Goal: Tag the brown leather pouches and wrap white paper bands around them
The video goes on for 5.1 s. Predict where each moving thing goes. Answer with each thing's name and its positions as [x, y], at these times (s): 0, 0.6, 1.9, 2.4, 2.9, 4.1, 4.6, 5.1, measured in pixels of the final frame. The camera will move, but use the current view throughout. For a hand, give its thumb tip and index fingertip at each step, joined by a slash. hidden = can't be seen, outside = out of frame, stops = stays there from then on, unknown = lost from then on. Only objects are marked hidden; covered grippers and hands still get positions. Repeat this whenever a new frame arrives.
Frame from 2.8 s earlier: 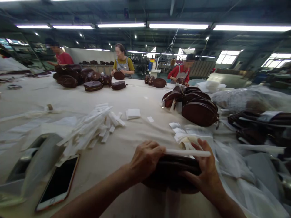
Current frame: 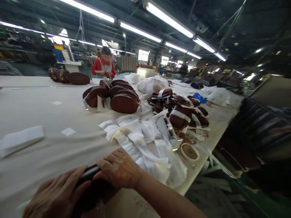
brown leather oval pouch: [89, 191] [84, 193] [81, 197] [81, 204] [73, 205] [81, 214] [90, 200] [91, 204]
narrow white padding strip: [75, 179] [86, 175] [86, 178] [81, 184] [82, 182] hidden hidden hidden
white paper band: outside outside outside [100, 183] [103, 180] [95, 214] [104, 188] [111, 190]
left hand: [83, 187]/[88, 172] [84, 183]/[84, 170] [88, 182]/[84, 174] [81, 188]/[84, 178] [75, 194]/[84, 172] [72, 181]/[83, 170] [92, 169]/[91, 173] [88, 174]/[85, 179]
right hand: [89, 181]/[97, 166] [185, 147]/[185, 149] [109, 141]/[107, 141] [87, 163]/[81, 170] [88, 166]/[90, 167] outside [103, 174]/[100, 169] [88, 166]/[84, 170]

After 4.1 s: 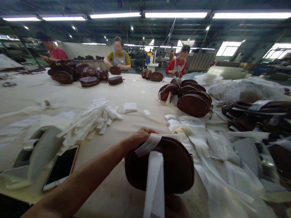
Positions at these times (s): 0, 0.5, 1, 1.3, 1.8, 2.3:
white paper band: [155, 173] [160, 162] [164, 167] [162, 164] [161, 168] [159, 165]
left hand: [161, 142]/[163, 139] [160, 143]/[158, 145] [157, 145]/[155, 146] [159, 142]/[157, 142] [156, 144]/[156, 143] [151, 142]/[154, 138]
right hand: [154, 204]/[152, 205] [173, 152]/[170, 146] [160, 139]/[156, 140] [160, 141]/[155, 141] [158, 156]/[154, 152] [156, 163]/[152, 159]

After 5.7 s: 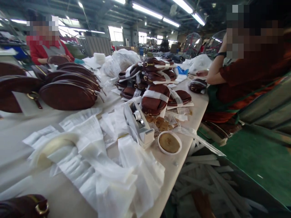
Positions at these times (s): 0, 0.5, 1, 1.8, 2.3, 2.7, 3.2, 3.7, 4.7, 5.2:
right hand: [196, 194]/[186, 185] [202, 210]/[201, 211] outside unknown

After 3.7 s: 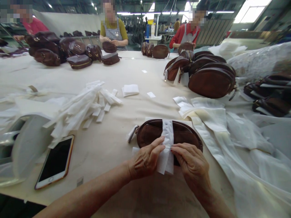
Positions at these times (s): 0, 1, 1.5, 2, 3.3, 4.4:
brown leather oval pouch: [169, 139] [169, 139] [163, 139] [165, 139] [169, 143] [170, 144]
left hand: [157, 156]/[164, 147] [160, 158]/[168, 153] [159, 164]/[169, 163] unknown
right hand: [175, 151]/[170, 149] [176, 159]/[169, 156] [176, 171]/[169, 163] [168, 168]/[171, 165] [175, 183]/[169, 176] [178, 192]/[165, 188]

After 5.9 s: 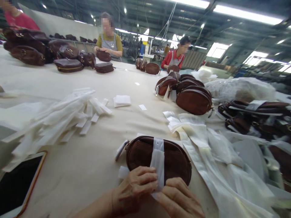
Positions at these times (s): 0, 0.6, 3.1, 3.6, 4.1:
left hand: [153, 196]/[162, 190] [147, 197]/[154, 189] [151, 183]/[161, 178] [156, 190]/[160, 180] [153, 189]/[158, 180]
right hand: [164, 204]/[155, 200] [157, 164]/[154, 166] outside [194, 204]/[198, 217] [158, 157]/[162, 159]

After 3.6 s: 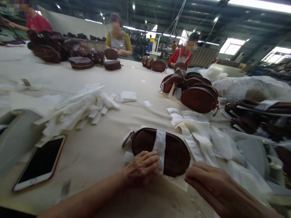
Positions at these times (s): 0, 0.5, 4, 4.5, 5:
brown leather oval pouch: [199, 99] [199, 99] [186, 101] [167, 156] [170, 155]
right hand: [189, 181]/[192, 192] [161, 146]/[164, 148] [195, 99]/[193, 102] [183, 135]/[170, 133] [184, 161]/[183, 152]

